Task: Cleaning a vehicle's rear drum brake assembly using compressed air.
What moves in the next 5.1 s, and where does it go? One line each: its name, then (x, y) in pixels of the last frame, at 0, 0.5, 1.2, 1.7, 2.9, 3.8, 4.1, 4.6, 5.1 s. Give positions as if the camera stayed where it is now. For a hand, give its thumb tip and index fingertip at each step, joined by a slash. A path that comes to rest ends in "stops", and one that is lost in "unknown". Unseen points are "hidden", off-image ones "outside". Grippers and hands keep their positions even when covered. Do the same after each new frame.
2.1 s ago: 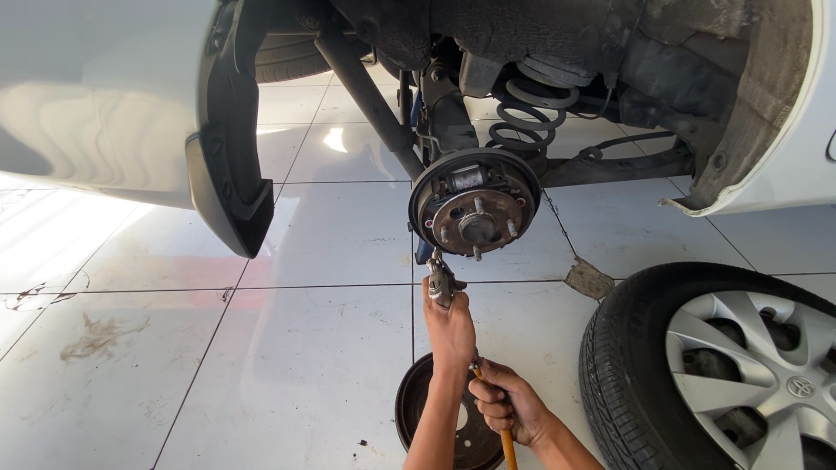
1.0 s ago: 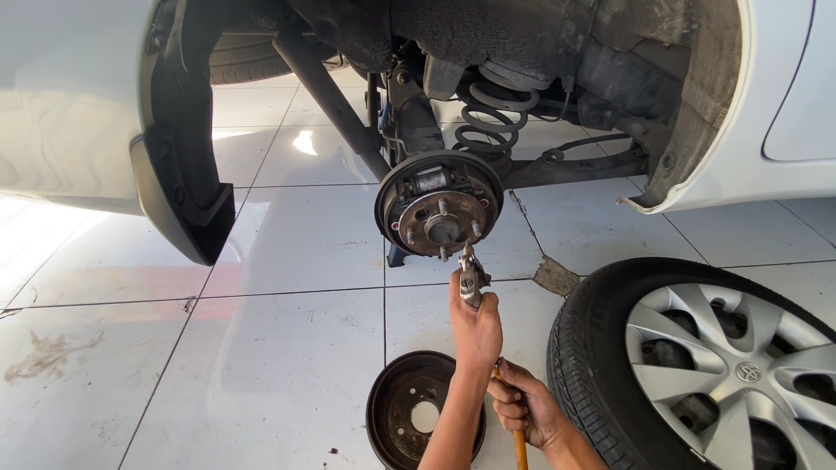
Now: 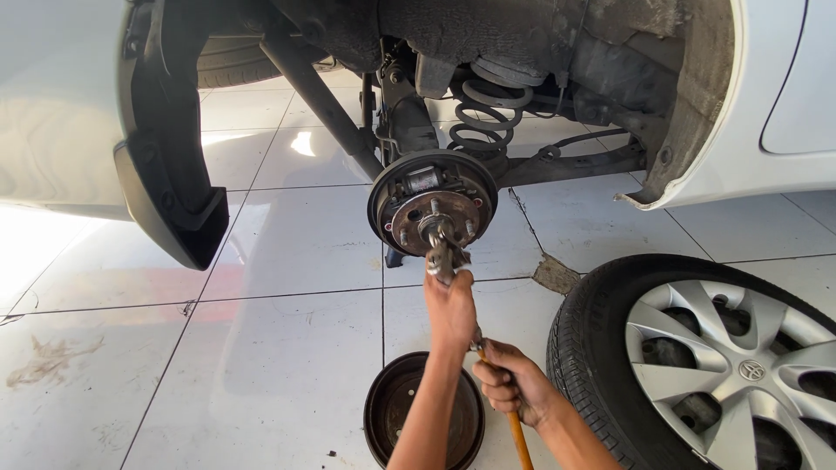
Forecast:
metal air blow gun with orange hose: (443, 262) (371, 221) (376, 259) (378, 276) (460, 301) (464, 304) (454, 307) (442, 307) (431, 310)
left hand: (466, 279)/(459, 269) (392, 229)/(395, 227) (395, 262)/(397, 265) (396, 288)/(402, 280) (426, 385)/(454, 402) (447, 380)/(448, 394) (440, 378)/(445, 391) (436, 379)/(448, 388) (426, 378)/(436, 377)
right hand: (490, 342)/(475, 352) (425, 301)/(435, 324) (428, 323)/(440, 345) (424, 351)/(423, 368) (428, 294)/(438, 288) (437, 293)/(447, 304) (427, 297)/(431, 309) (415, 303)/(416, 314) (401, 305)/(410, 324)

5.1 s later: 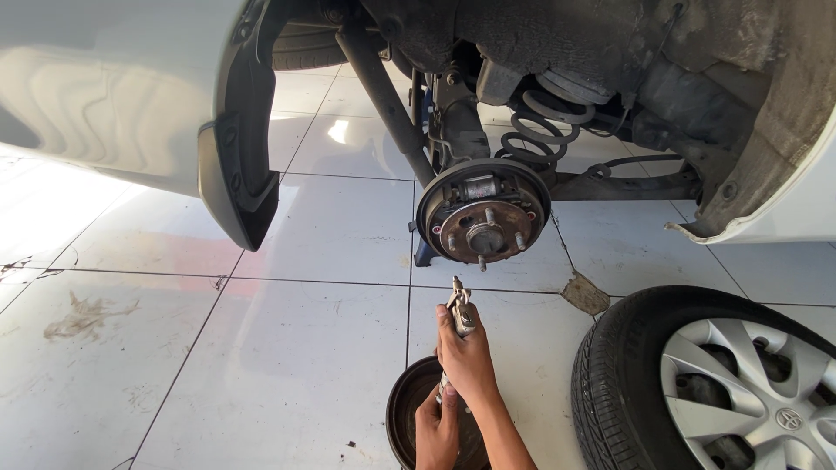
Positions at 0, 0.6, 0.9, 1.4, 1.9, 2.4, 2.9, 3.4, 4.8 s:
metal air blow gun with orange hose: (464, 316) (452, 313) (451, 311) (454, 307) (460, 311) (473, 312) (516, 307) (508, 305) (487, 286)
left hand: (450, 384)/(458, 384) (443, 381)/(458, 390) (444, 381)/(459, 389) (446, 376)/(463, 389) (451, 381)/(468, 391) (457, 381)/(473, 401) (490, 375)/(502, 390) (486, 373)/(501, 391) (468, 351)/(479, 377)
right hand: (438, 309)/(444, 329) (429, 303)/(435, 318) (428, 301)/(434, 314) (432, 300)/(446, 291) (440, 303)/(455, 273) (455, 300)/(465, 279) (501, 291)/(510, 279) (494, 289)/(501, 268) (469, 274)/(476, 254)

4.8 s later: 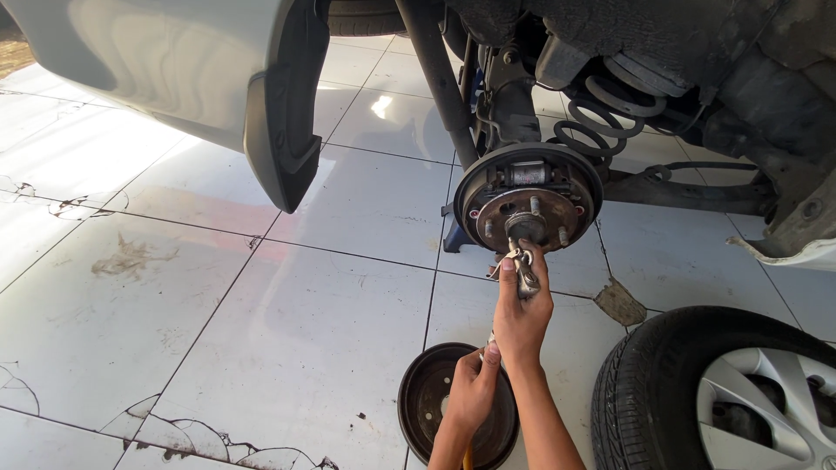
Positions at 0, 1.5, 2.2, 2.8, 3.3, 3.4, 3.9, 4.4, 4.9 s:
metal air blow gun with orange hose: (524, 278) (491, 294) (527, 304) (548, 310) (558, 294) (566, 288) (596, 285) (602, 284) (606, 265)
left hand: (494, 343)/(502, 371) (470, 356)/(481, 387) (499, 360)/(493, 391) (512, 369)/(505, 400) (525, 362)/(532, 378) (523, 360)/(535, 374) (552, 350)/(550, 380) (556, 344)/(555, 375) (562, 329)/(559, 362)
right hand: (507, 263)/(517, 242) (473, 278)/(478, 261) (518, 289)/(524, 271) (542, 286)/(553, 265) (594, 262)/(593, 251) (581, 263)/(575, 254) (603, 257)/(599, 247) (606, 251)/(600, 243) (611, 227)/(605, 219)

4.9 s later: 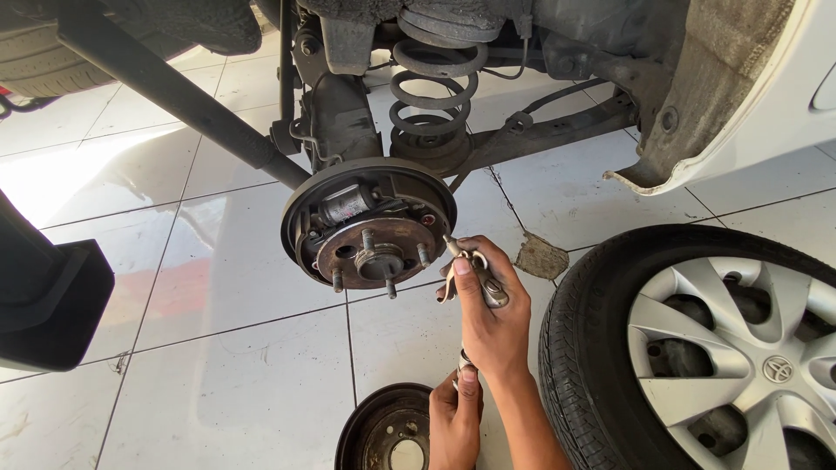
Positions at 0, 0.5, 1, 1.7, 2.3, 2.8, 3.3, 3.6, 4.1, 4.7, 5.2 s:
metal air blow gun with orange hose: (485, 287) (480, 288) (472, 291) (459, 308) (452, 313) (452, 312) (458, 320) (463, 325) (469, 345) (460, 349) (452, 345)
left hand: (468, 366)/(480, 399) (464, 370)/(480, 401) (461, 372)/(476, 406) (454, 386)/(471, 399) (452, 389)/(474, 404) (448, 387)/(470, 404) (454, 382)/(466, 388) (457, 384)/(470, 371) (460, 397)/(468, 395) (460, 397)/(469, 399) (453, 398)/(461, 394)
right hand: (460, 263)/(457, 246) (451, 267)/(447, 251) (441, 270)/(438, 255) (436, 296)/(436, 283) (425, 299)/(426, 283) (428, 300)/(428, 284) (439, 303)/(437, 271) (450, 302)/(442, 278) (469, 310)/(458, 307) (464, 311)/(453, 304) (452, 314)/(439, 303)

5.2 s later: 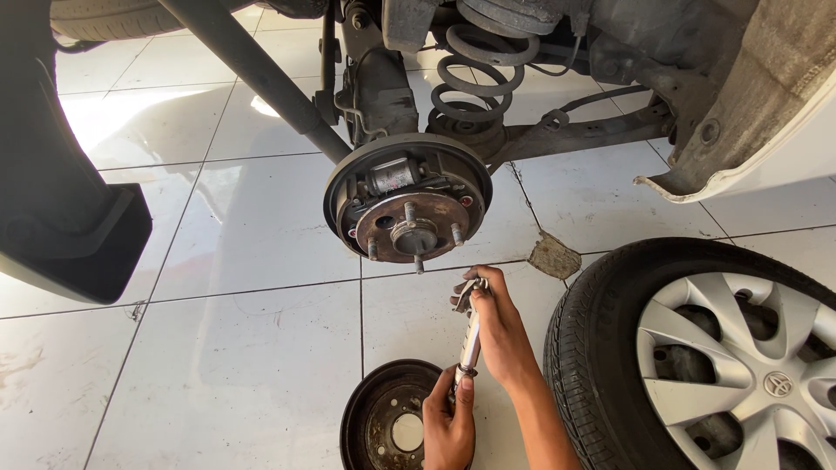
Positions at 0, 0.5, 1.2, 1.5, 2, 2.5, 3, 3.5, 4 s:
metal air blow gun with orange hose: (473, 324) (471, 326) (462, 324) (458, 323) (447, 321) (418, 327) (393, 314) (369, 316) (361, 306)
left hand: (468, 375)/(474, 373) (467, 378)/(469, 369) (459, 379)/(458, 365) (461, 381)/(457, 367) (454, 382)/(449, 366) (427, 385)/(424, 370) (412, 393)/(408, 375) (396, 399)/(399, 387) (379, 387)/(374, 367)
right hand: (480, 292)/(467, 281) (478, 291)/(462, 280) (474, 294)/(455, 277) (467, 295)/(447, 277) (454, 298)/(431, 268) (421, 304)/(398, 277) (395, 311)/(379, 287) (363, 317)/(356, 286) (346, 306)/(336, 277)

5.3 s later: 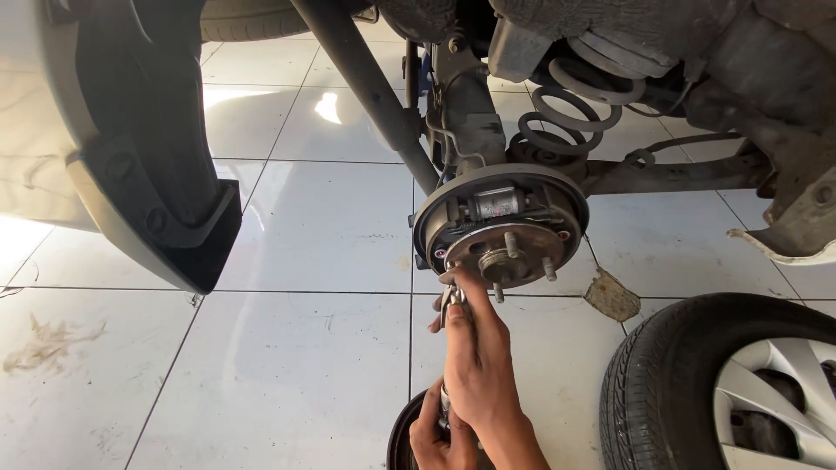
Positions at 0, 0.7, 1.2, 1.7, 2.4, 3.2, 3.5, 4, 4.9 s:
metal air blow gun with orange hose: (451, 311) (505, 321) (519, 329) (527, 331) (521, 329) (515, 328) (511, 329) (511, 329) (539, 333)
left hand: (457, 398)/(442, 376) (505, 392)/(496, 364) (517, 392)/(507, 367) (523, 395)/(511, 368) (521, 392)/(510, 368) (518, 391)/(505, 367) (517, 392)/(505, 366) (516, 393)/(505, 369) (533, 393)/(523, 371)
right hand: (457, 309)/(437, 280) (520, 299)/(499, 266) (534, 300)/(511, 264) (547, 301)/(523, 263) (541, 300)/(514, 262) (530, 298)/(503, 263) (524, 296)/(498, 261) (526, 297)/(501, 264) (554, 302)/(528, 262)

